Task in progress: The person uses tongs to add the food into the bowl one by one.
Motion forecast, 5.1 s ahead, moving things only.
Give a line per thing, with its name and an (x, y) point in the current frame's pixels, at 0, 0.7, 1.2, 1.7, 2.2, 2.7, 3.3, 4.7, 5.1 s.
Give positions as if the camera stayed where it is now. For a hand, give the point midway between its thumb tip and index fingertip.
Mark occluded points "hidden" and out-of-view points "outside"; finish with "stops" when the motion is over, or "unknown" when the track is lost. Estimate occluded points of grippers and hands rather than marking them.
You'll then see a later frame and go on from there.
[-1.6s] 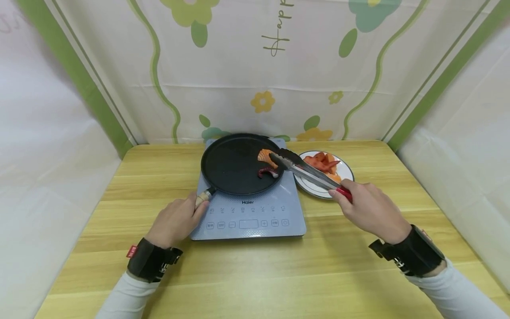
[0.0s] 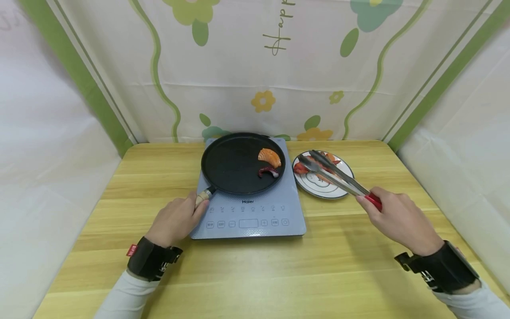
metal tongs with red handles: (339, 179) (344, 182) (348, 188) (352, 190) (359, 188) (367, 189) (370, 188) (355, 189) (351, 191)
right hand: (368, 206) (372, 210) (376, 214) (381, 216) (394, 215) (403, 212) (397, 207) (386, 214) (385, 218)

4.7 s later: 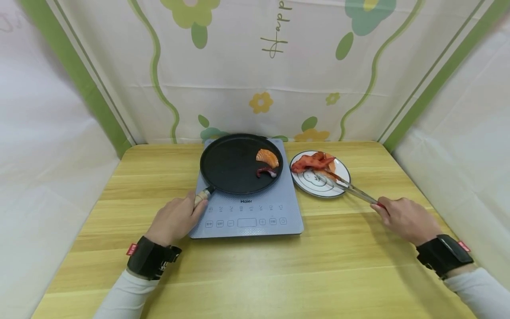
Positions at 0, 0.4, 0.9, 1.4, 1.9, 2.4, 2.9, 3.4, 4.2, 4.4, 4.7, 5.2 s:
metal tongs with red handles: (351, 189) (348, 191) (347, 192) (344, 192) (343, 192) (343, 191) (344, 190) (345, 188) (341, 182) (339, 181) (336, 179) (330, 175)
narrow orange salmon piece: (326, 175) (323, 176) (321, 176) (317, 176) (316, 176) (316, 175) (316, 174) (316, 170) (311, 163) (310, 162) (307, 161) (302, 158)
right hand: (381, 213) (380, 216) (379, 217) (376, 218) (375, 217) (376, 216) (378, 217) (380, 215) (375, 211) (373, 210) (370, 209) (364, 204)

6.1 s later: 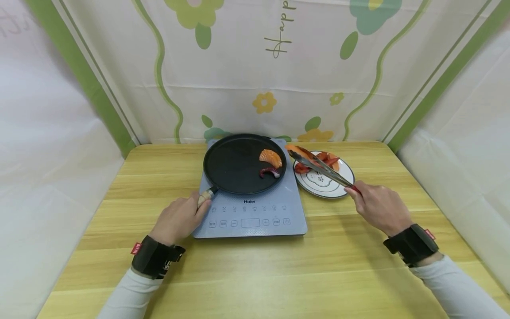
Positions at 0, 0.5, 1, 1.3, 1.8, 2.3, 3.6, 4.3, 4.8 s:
metal tongs with red handles: (325, 170) (319, 167) (312, 165) (307, 162) (299, 158) (290, 154) (277, 149) stops
narrow orange salmon piece: (298, 151) (293, 148) (286, 145) (281, 143) (273, 140) (266, 137) (255, 137) stops
right hand: (356, 197) (349, 193) (342, 189) (334, 185) (327, 180) (316, 173) (302, 164) (298, 163) (296, 162)

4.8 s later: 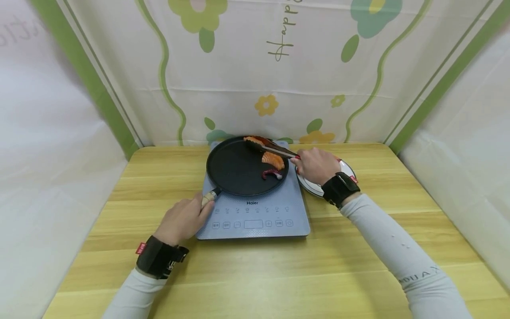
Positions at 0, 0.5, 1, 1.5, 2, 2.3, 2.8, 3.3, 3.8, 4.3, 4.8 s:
metal tongs with red handles: (277, 151) (277, 142) (286, 141) (307, 142) (325, 151) (333, 158) (344, 173) (347, 180) stops
right hand: (299, 164) (300, 157) (310, 157) (332, 162) (353, 173) (359, 179) (366, 191) (373, 200) (376, 204) (378, 206) (374, 203)

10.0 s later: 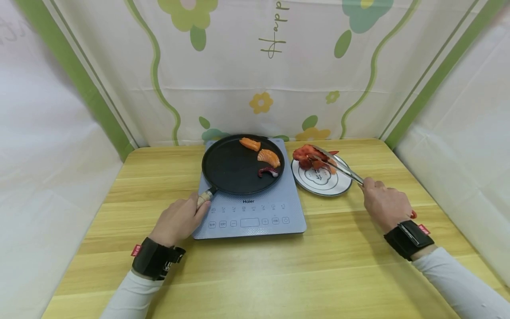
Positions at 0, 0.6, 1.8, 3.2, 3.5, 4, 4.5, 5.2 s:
metal tongs with red handles: (347, 172) (346, 172) (343, 172) (331, 172) (329, 172) (324, 171) (317, 170) (311, 171)
red toy lobster: (313, 153) (313, 152) (309, 150) (296, 152) (293, 153) (287, 152) (279, 151) (273, 153)
right hand: (370, 191) (369, 192) (366, 192) (354, 192) (352, 192) (347, 191) (340, 189) (332, 186)

